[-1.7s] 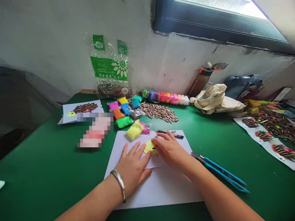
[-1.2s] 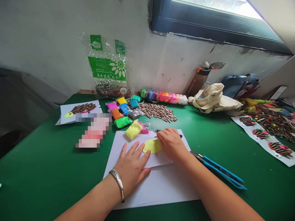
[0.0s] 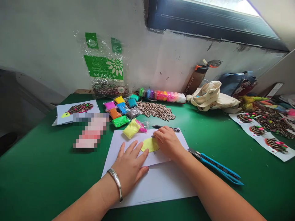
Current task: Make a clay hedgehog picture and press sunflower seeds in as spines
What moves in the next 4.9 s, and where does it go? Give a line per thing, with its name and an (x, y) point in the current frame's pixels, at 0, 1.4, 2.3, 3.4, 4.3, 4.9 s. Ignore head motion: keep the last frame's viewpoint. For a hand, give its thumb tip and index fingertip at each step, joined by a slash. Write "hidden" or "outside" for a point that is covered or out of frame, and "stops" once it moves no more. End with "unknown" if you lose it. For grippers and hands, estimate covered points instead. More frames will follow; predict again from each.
right hand: (156, 136)/(156, 141) (150, 138)/(148, 140) (147, 138)/(145, 139) (149, 137)/(146, 139) (147, 139)/(144, 140) (147, 139)/(143, 141)

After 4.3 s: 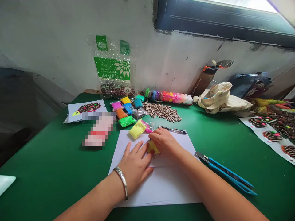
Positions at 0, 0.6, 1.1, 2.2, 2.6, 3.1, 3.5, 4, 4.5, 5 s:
small metal clip tool: hidden hidden hidden hidden (158, 134) (160, 137) (161, 138) (164, 139) stops
right hand: (153, 140)/(150, 140) (153, 140)/(149, 141) (152, 140)/(149, 143) (152, 142)/(149, 144) (161, 134)/(157, 136) (164, 136)/(161, 140) (165, 138)/(162, 140) (168, 139)/(165, 142) stops

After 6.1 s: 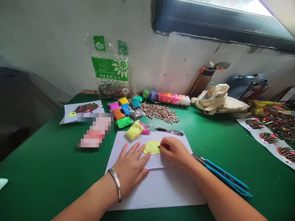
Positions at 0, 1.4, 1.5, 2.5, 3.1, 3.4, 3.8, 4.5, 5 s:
small metal clip tool: (159, 147) (165, 140) (165, 140) (165, 140) hidden hidden hidden hidden hidden
left hand: (143, 167)/(151, 155) (142, 162)/(147, 156) (142, 162)/(147, 156) (141, 158)/(143, 155) (139, 156)/(143, 152) (140, 157)/(142, 153) (140, 157)/(142, 151) stops
right hand: (164, 146)/(163, 150) (162, 159)/(155, 155) (163, 160)/(156, 156) (153, 157)/(147, 154) (150, 154)/(145, 154) (152, 151)/(145, 151) (151, 151)/(146, 151) (159, 148)/(148, 145) (163, 148)/(155, 149)

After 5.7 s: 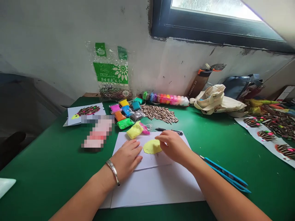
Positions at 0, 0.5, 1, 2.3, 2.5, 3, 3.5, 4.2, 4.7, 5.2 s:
small bag of magenta clay: (145, 130) (143, 127) (147, 144) (141, 145) stops
left hand: (140, 156)/(144, 151) (136, 146)/(139, 143) (142, 148)/(140, 131) (142, 146)/(140, 145) (142, 146)/(140, 145) (141, 146)/(139, 144) stops
right hand: (162, 140)/(155, 143) (146, 128)/(143, 126) (155, 142)/(147, 141) (155, 142)/(154, 142) (154, 142)/(153, 142) (154, 142)/(153, 140) (154, 143)/(153, 143) (155, 141)/(152, 141) (156, 141)/(151, 144) (155, 143)/(150, 147)

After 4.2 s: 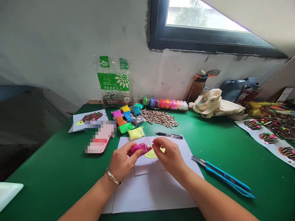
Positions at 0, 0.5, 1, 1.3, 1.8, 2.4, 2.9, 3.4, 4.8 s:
small bag of magenta clay: (142, 149) (141, 148) (141, 148) (141, 148) (143, 149) (145, 152) (145, 154) (145, 154) (146, 147)
left hand: (142, 149)/(139, 148) (142, 149)/(139, 148) (141, 148)/(139, 147) (141, 149)/(139, 148) (141, 149)/(141, 144) (147, 159)/(145, 138) (146, 157)/(147, 141) (146, 157)/(148, 141) (146, 158)/(150, 150)
right hand: (155, 145)/(153, 145) (156, 145)/(151, 148) (155, 147)/(151, 151) (155, 145)/(151, 145) (153, 145)/(152, 148) (149, 147)/(150, 151) (148, 149)/(148, 151) (149, 150)/(150, 153) (146, 153)/(145, 155)

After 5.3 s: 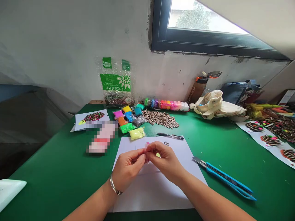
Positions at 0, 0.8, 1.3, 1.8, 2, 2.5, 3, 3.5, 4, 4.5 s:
small bag of magenta clay: (147, 147) (148, 146) (148, 146) (147, 146) (148, 146) (148, 145) (143, 149) (142, 152) (141, 153) (143, 156)
left hand: (147, 156)/(153, 149) (147, 156)/(152, 147) (148, 158)/(152, 147) (147, 157)/(151, 147) (148, 158)/(152, 150) (148, 159)/(154, 151) (147, 155)/(149, 159) (145, 155)/(144, 167) (144, 156)/(145, 167) (148, 159)/(147, 143)
right hand: (146, 153)/(146, 154) (148, 155)/(146, 154) (147, 154)/(147, 155) (147, 152)/(146, 155) (148, 153)/(146, 156) (150, 154)/(150, 160) (152, 150)/(153, 156) (151, 152)/(150, 159) (152, 155)/(153, 161) (152, 150)/(155, 158)

